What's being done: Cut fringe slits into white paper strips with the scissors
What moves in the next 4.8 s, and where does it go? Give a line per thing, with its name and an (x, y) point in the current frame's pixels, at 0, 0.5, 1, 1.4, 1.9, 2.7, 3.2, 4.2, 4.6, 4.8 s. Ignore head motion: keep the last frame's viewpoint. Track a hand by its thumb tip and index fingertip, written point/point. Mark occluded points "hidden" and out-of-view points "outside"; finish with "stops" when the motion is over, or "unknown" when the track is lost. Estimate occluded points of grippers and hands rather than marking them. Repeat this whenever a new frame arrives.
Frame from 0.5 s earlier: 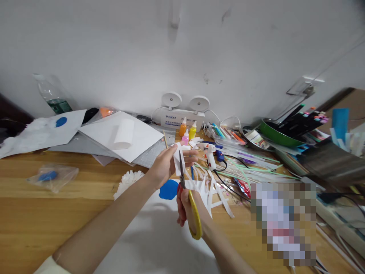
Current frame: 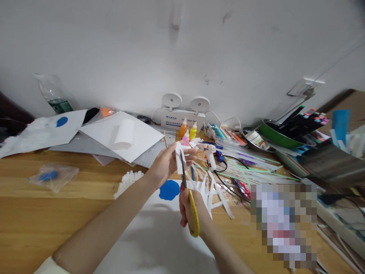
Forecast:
scissors with yellow and red handles: (186, 190) (189, 189) (192, 188) (192, 188) (192, 188) (192, 184) (186, 177) (191, 184) stops
small white paper strip: (180, 158) (183, 156) (185, 156) (186, 157) (185, 155) (187, 155) (184, 150) (185, 154) stops
left hand: (177, 143)/(188, 141) (183, 148)/(181, 155) (184, 150)/(178, 161) (184, 150)/(179, 161) (184, 150)/(178, 160) (188, 153)/(183, 163) (184, 149)/(186, 156) (184, 151)/(182, 161) (186, 154)/(185, 165) (186, 155)/(182, 167)
right hand: (180, 187)/(181, 208) (183, 187)/(182, 204) (187, 186)/(182, 203) (189, 187)/(189, 207) (186, 186)/(185, 207) (188, 185)/(183, 201) (176, 189)/(182, 178) (194, 186)/(175, 189) (192, 189)/(179, 196) (193, 189)/(182, 198)

